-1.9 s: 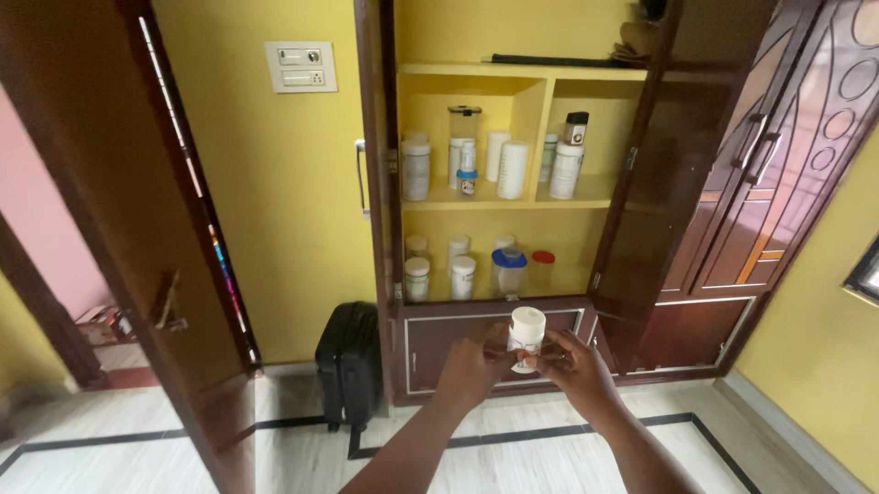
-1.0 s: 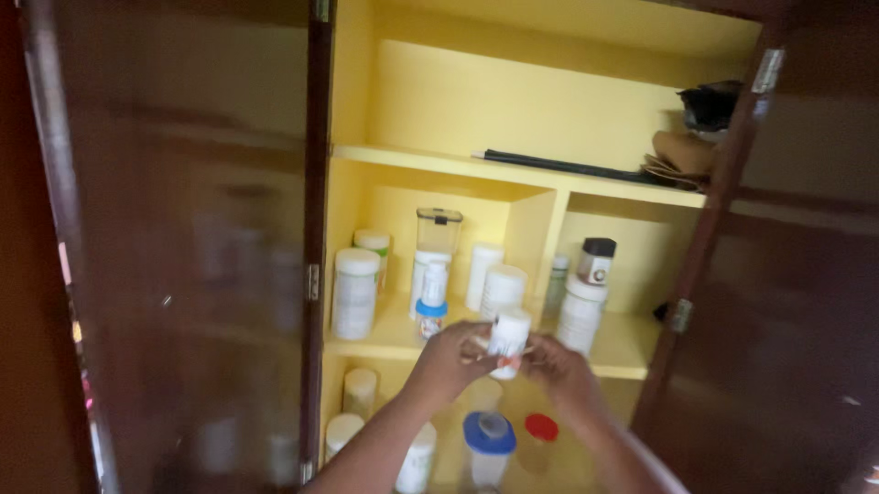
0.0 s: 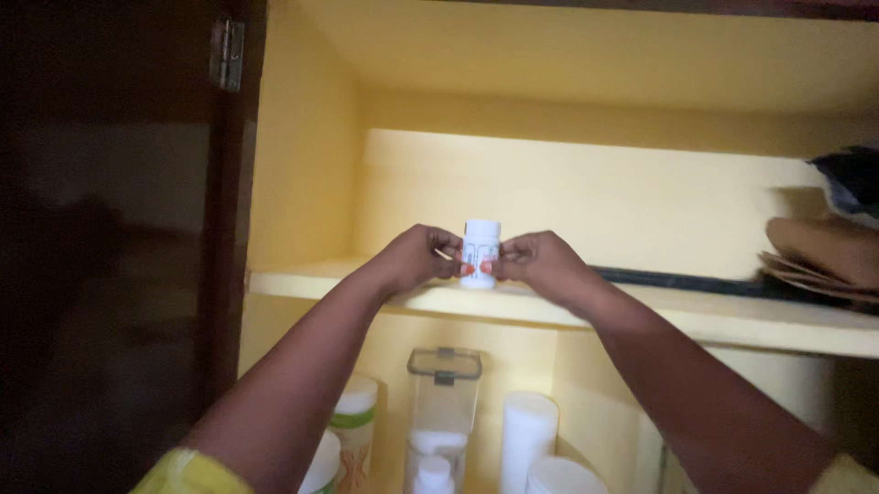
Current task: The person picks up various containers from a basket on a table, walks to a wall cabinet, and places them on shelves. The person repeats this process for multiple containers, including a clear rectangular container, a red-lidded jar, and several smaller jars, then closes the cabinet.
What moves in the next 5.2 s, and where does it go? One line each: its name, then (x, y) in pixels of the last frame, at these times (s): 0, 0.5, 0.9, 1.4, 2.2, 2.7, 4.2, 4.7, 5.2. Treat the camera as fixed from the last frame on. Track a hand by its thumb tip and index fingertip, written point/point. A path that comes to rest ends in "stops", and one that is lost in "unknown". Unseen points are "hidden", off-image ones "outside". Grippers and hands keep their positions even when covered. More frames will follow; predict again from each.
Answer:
small white bottle with red logo: (481, 254) (480, 252) (482, 256) (527, 248) stops
left hand: (466, 274)/(467, 255) (460, 275)/(471, 258) (459, 275)/(454, 238) outside/(571, 423) unknown
right hand: (489, 270)/(493, 266) (482, 270)/(497, 271) (496, 243)/(504, 273) outside/(733, 471) unknown

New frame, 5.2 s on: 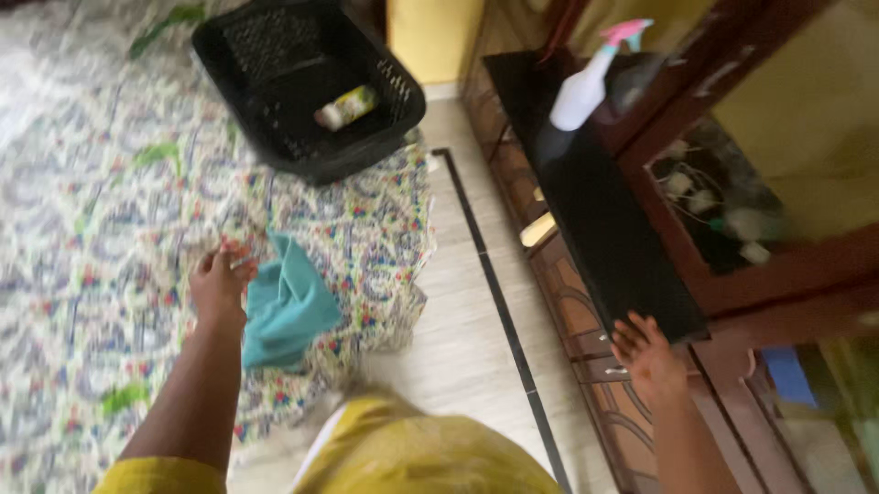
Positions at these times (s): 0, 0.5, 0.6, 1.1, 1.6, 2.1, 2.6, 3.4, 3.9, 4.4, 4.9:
clear jar with yellow label and white lid: (347, 107) (347, 107) (347, 107) (347, 107) (333, 115) (217, 176) (7, 428) outside hidden hidden hidden
left hand: (224, 246)/(232, 241) (210, 249)/(218, 244) (208, 241)/(214, 236) (211, 352)/(211, 346) outside outside outside outside unknown
right hand: (650, 324)/(631, 321) (541, 202)/(532, 203) (520, 175)/(513, 174) (399, 72)/(389, 63) (354, 127)/(333, 109) (242, 193)/(214, 178) (59, 436)/(6, 421) outside unknown

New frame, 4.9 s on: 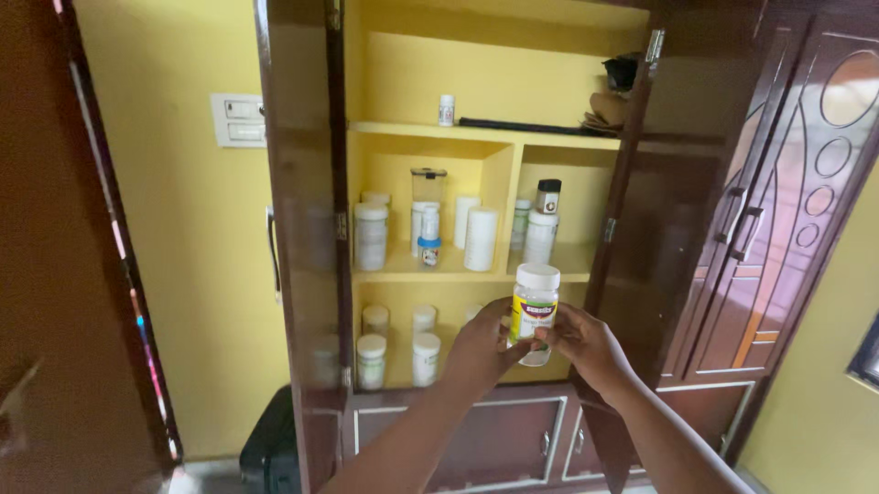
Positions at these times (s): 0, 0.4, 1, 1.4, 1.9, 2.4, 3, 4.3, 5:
clear jar with yellow label and white lid: (533, 314) (509, 233) (506, 162) (497, 138) (496, 139) (496, 139) (501, 130) stops
brown cabinet door with orange inlay: (305, 226) (305, 226) (305, 226) (305, 226) (305, 226) (305, 226) (305, 226) (305, 226) (335, 252)
left hand: (535, 349)/(515, 305) (507, 254)/(499, 224) (503, 176)/(494, 154) (497, 149)/(486, 132) (496, 153)/(484, 140) (493, 155)/(477, 135) (475, 237)/(474, 215) (317, 283)/(291, 247) (308, 295)/(280, 289)
right hand: (538, 331)/(534, 314) (515, 249)/(516, 241) (507, 170)/(506, 162) (500, 143)/(498, 138) (500, 146)/(497, 143) (498, 150)/(507, 133) (516, 222)/(527, 201) (652, 300)/(658, 271) (700, 327)/(696, 307)

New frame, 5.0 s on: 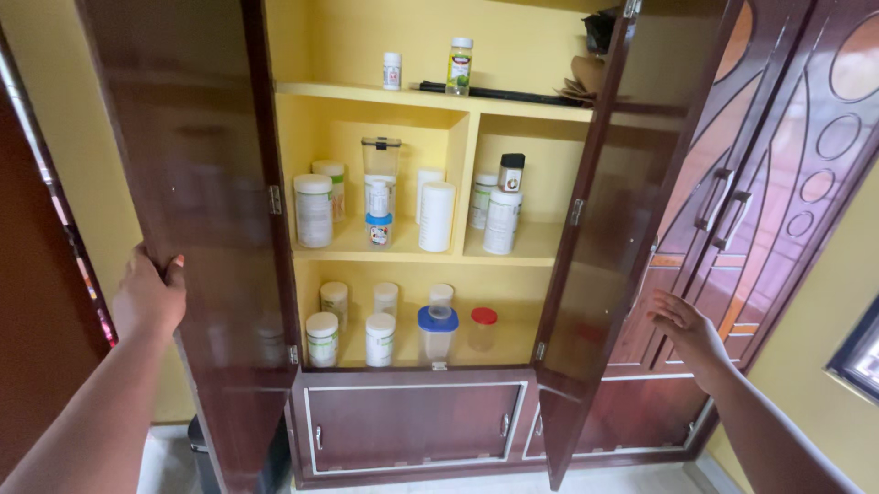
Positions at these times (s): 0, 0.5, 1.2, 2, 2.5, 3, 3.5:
brown cabinet door with orange inlay: (199, 213) (246, 205) (263, 213) (324, 213) (330, 202) (333, 207) (342, 207)
brown cabinet door with orange inlay: (635, 226) (629, 223) (638, 231) (551, 215) (522, 203) (496, 194) (491, 182)
left hand: (179, 261)/(148, 251) (264, 239)/(204, 199) (216, 179)/(245, 190) (347, 172)/(356, 183) (389, 150)/(393, 161) (401, 155)/(393, 150) (409, 159)/(410, 159)
right hand: (656, 320)/(658, 296) (637, 295)/(639, 272) (698, 231)/(683, 227) (547, 209)/(544, 211) (492, 189)/(495, 195) (454, 182)/(454, 185) (441, 179)/(447, 187)

